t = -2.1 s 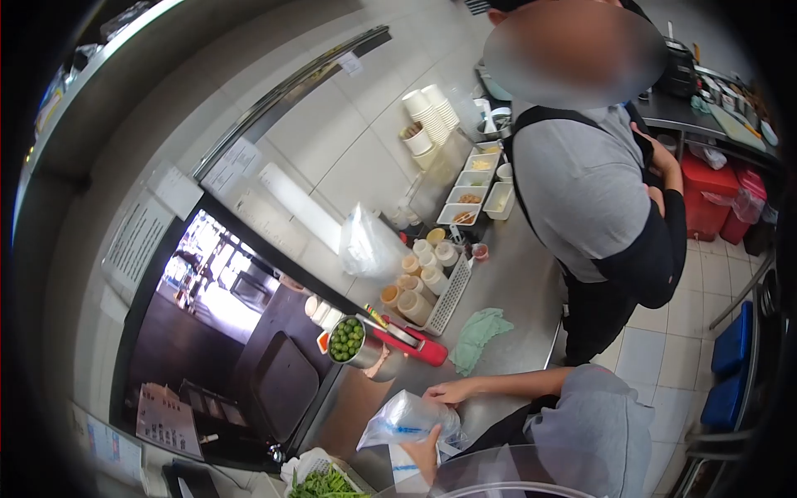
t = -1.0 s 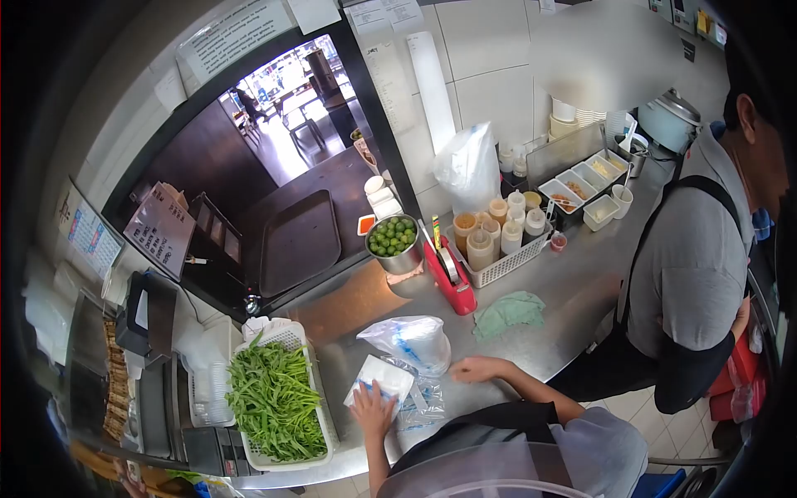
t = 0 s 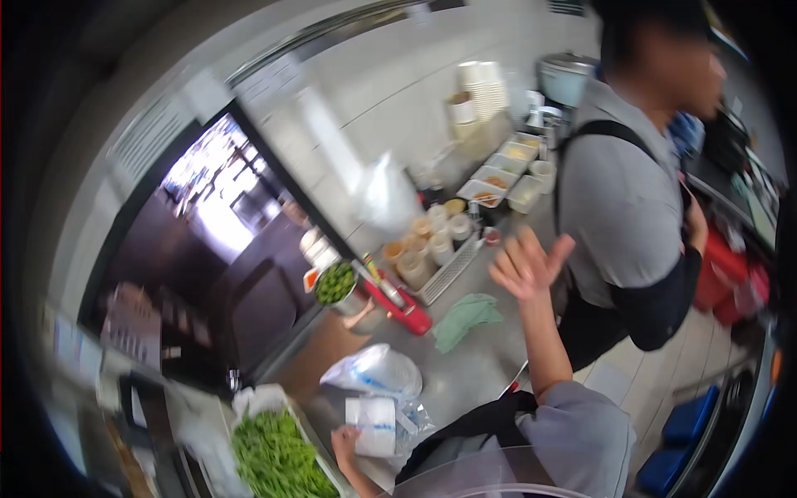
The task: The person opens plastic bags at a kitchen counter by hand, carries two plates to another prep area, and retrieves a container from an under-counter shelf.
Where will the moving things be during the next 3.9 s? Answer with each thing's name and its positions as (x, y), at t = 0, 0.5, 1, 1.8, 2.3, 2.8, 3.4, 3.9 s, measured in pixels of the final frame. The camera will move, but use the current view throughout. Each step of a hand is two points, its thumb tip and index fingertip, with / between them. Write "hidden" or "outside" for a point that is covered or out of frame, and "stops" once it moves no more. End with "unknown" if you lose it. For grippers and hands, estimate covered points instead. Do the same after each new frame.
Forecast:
clear blue-striped plastic bag: hidden (321, 420) (360, 422) (379, 410) (401, 379) (384, 404) (373, 434) (400, 426)
left hand: (361, 434)/(353, 432) (294, 426)/(291, 427) (342, 427)/(337, 418) (355, 422)/(354, 422) (358, 418)/(355, 415) (346, 423)/(340, 421) (336, 431)/(334, 430) (369, 424)/(364, 427)
right hand: (569, 237)/(533, 255) (549, 288)/(501, 176) (379, 428)/(369, 416) (385, 377)/(365, 374) (409, 318)/(389, 319) (403, 389)/(395, 381) (422, 375)/(406, 359) (386, 405)/(377, 397)

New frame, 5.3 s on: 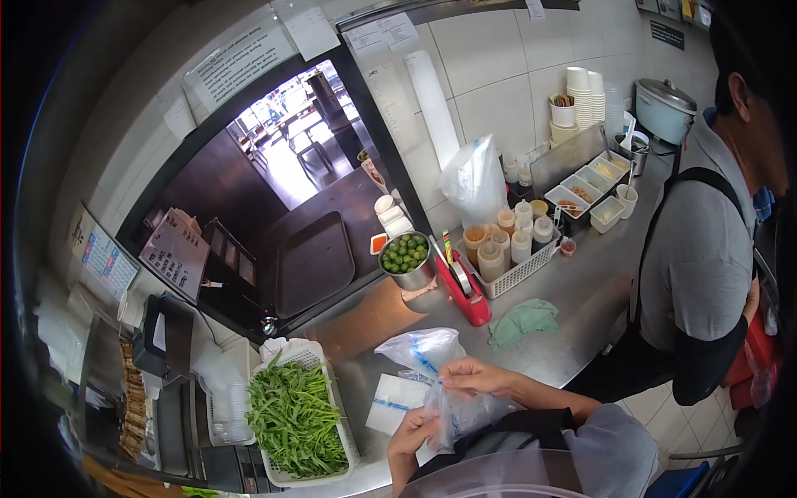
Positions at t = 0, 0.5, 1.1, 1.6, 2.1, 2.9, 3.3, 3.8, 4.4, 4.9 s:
upright bundle of nested plastic bags: (423, 350) (423, 350) (441, 352) (427, 348) (427, 348) (427, 348) (427, 348) (427, 348) (440, 350) (437, 348)
clear blue-striped plastic bag: (458, 412) (437, 379) (443, 350) hidden hidden hidden hidden hidden hidden hidden
clear blue-striped plastic bag: hidden hidden (480, 397) (478, 383) (458, 398) (452, 404) (459, 400) (438, 378) (443, 346) (442, 342)
left hand: (434, 418)/(440, 409) (392, 343)/(393, 342) (427, 364)/(427, 355) (426, 376)/(413, 369) (440, 387)/(437, 386) (429, 376)/(436, 378) (445, 390)/(450, 394) (402, 338)/(400, 337) (426, 359)/(427, 349) (426, 350)/(434, 350)
right hand: (446, 383)/(453, 396) (441, 320)/(442, 316) (459, 339)/(458, 336) (472, 333)/(475, 333) (466, 366)/(468, 367) (457, 380)/(458, 381) (481, 345)/(476, 355) (439, 316)/(437, 316) (456, 348)/(452, 336) (449, 334)/(446, 337)

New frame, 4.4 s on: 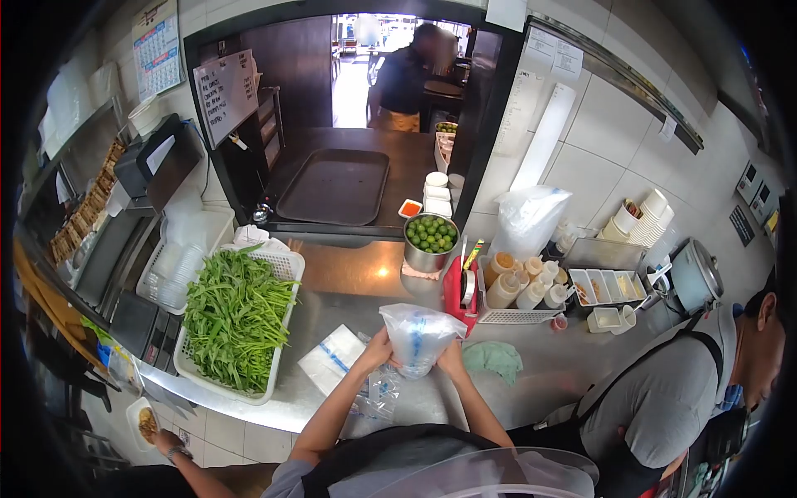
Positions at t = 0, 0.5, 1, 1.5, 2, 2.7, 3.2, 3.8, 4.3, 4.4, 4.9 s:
green cloth: (493, 360) (493, 360) (493, 360) (493, 360) (493, 360) (423, 403) (470, 366) stops
clear blue-striped plastic bag: hidden hidden hidden hidden hidden hidden hidden (388, 391) (408, 386) (402, 384) (341, 370)
left hand: (399, 339)/(404, 330) (404, 331)/(410, 335) (396, 358)/(390, 349) (395, 360)/(386, 327) (428, 368)/(414, 341) (416, 410)/(411, 405) (336, 352)/(338, 341) (374, 364)/(381, 370) (379, 362)/(381, 356) (373, 355)/(374, 350) (312, 339)/(306, 325)
right hand: (428, 345)/(430, 332) (429, 329)/(425, 329) (426, 365)/(439, 343) (425, 376)/(444, 335) (399, 367)/(421, 334) (415, 387)/(417, 392) (472, 365)/(473, 347) (408, 387)/(418, 347) (427, 376)/(425, 361) (419, 401)/(419, 375) (495, 382)/(485, 373)

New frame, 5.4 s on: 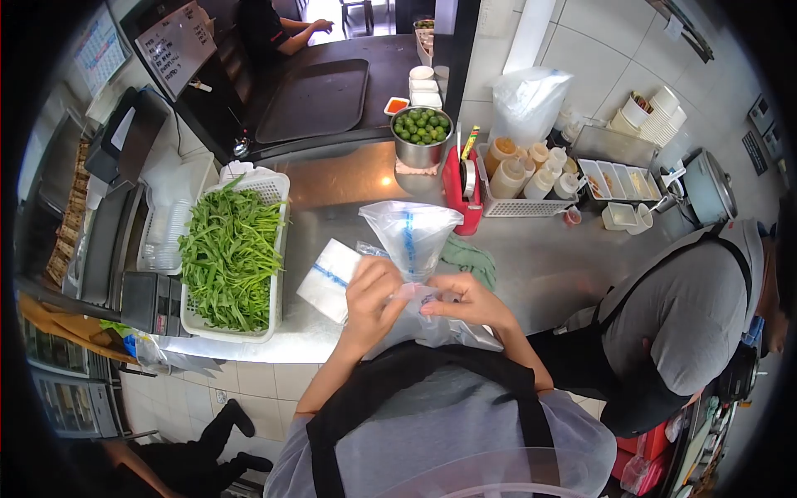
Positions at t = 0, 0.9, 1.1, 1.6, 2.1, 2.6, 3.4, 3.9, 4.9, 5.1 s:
clear blue-striped plastic bag: (408, 319) (414, 256) (413, 245) (410, 231) hidden hidden hidden hidden hidden hidden
clear blue-striped plastic bag: (473, 334) (475, 268) (471, 248) (458, 268) (444, 289) (431, 311) (430, 299) (459, 282) (421, 315) (430, 310)
left hand: (417, 289)/(402, 293) (392, 208)/(386, 205) (387, 228)/(384, 218) (430, 265)/(410, 231) (417, 315)/(418, 288) (415, 287)/(413, 281) (412, 273)/(412, 269) (418, 292)/(427, 274) (420, 295)/(417, 282) (412, 294)/(403, 286)
right hand: (427, 306)/(427, 305) (452, 208)/(453, 204) (438, 231)/(435, 221) (433, 236)/(435, 226) (472, 264)/(472, 252) (439, 302)/(436, 283) (446, 272)/(447, 272) (512, 230)/(515, 209) (440, 308)/(430, 293) (447, 307)/(444, 293)

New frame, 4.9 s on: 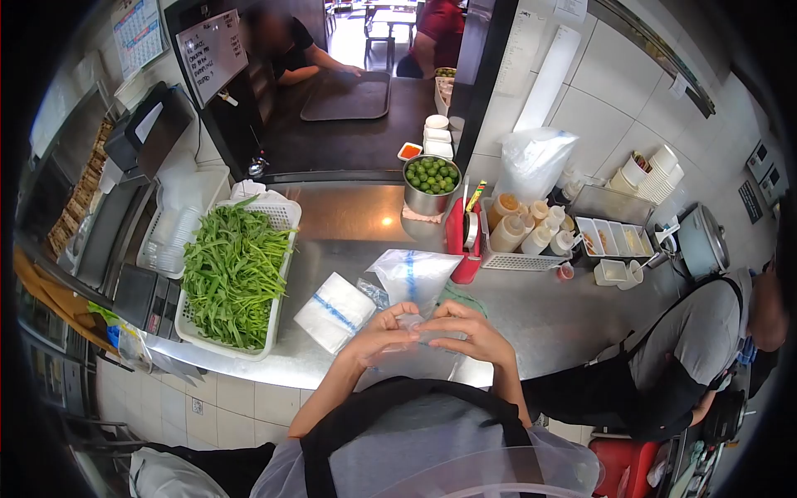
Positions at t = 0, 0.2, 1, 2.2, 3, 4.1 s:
upright bundle of nested plastic bags: (413, 276) (413, 276) (413, 276) (424, 280) (421, 316) (419, 293)
clear blue-striped plastic bag: (417, 354) (426, 349) (432, 357) (423, 288) (421, 315) (419, 292)
left hand: (419, 335)/(416, 323) (411, 333)/(402, 326) (408, 338)/(423, 343) (393, 259)/(393, 260) (392, 323)/(387, 308) (419, 307)/(411, 302)
right hand: (436, 348)/(428, 334) (444, 348)/(442, 335) (439, 330)/(433, 325) (430, 274)/(427, 259) (432, 317)/(425, 308) (411, 326)/(423, 297)

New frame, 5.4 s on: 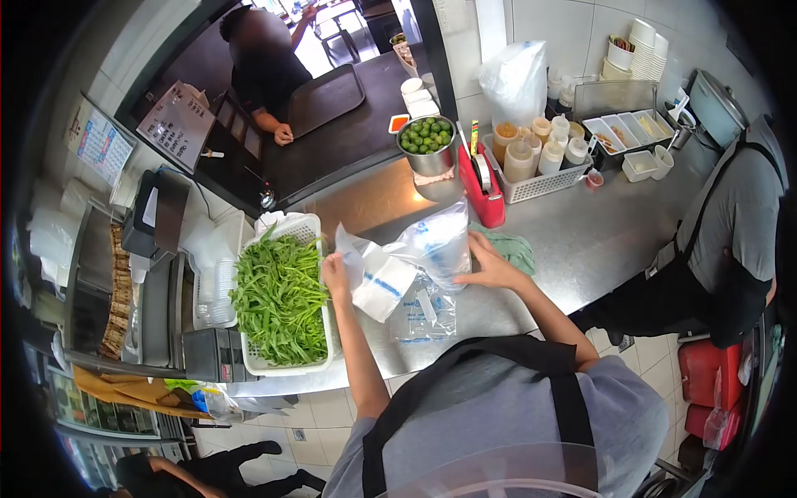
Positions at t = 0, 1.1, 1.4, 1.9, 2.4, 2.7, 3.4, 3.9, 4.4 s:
folded stack of blue-striped plastic bags: (382, 285) (368, 274) stops
clear blue-striped plastic bag: (355, 255) (430, 300) (394, 294) (428, 313) (450, 302) (424, 312) (446, 264) (439, 250) hidden
clear blue-striped plastic bag: hidden hidden (494, 281) hidden hidden hidden (495, 241) (488, 295) (501, 263)
left hand: (340, 254)/(342, 255) (411, 299)/(404, 291) (361, 291)/(362, 291) (411, 295)/(404, 297) (449, 307)/(441, 308) (394, 299)/(417, 314) (413, 228)/(408, 223) (430, 261)/(420, 248) (422, 283)/(421, 274)
right hand: (457, 281)/(461, 235) (454, 251)/(447, 253) (528, 201)/(506, 199) (446, 295)/(431, 270) (465, 280)/(458, 284) (463, 304)/(458, 306) (452, 201)/(458, 204) (459, 234)/(462, 232) (486, 252)/(490, 250)

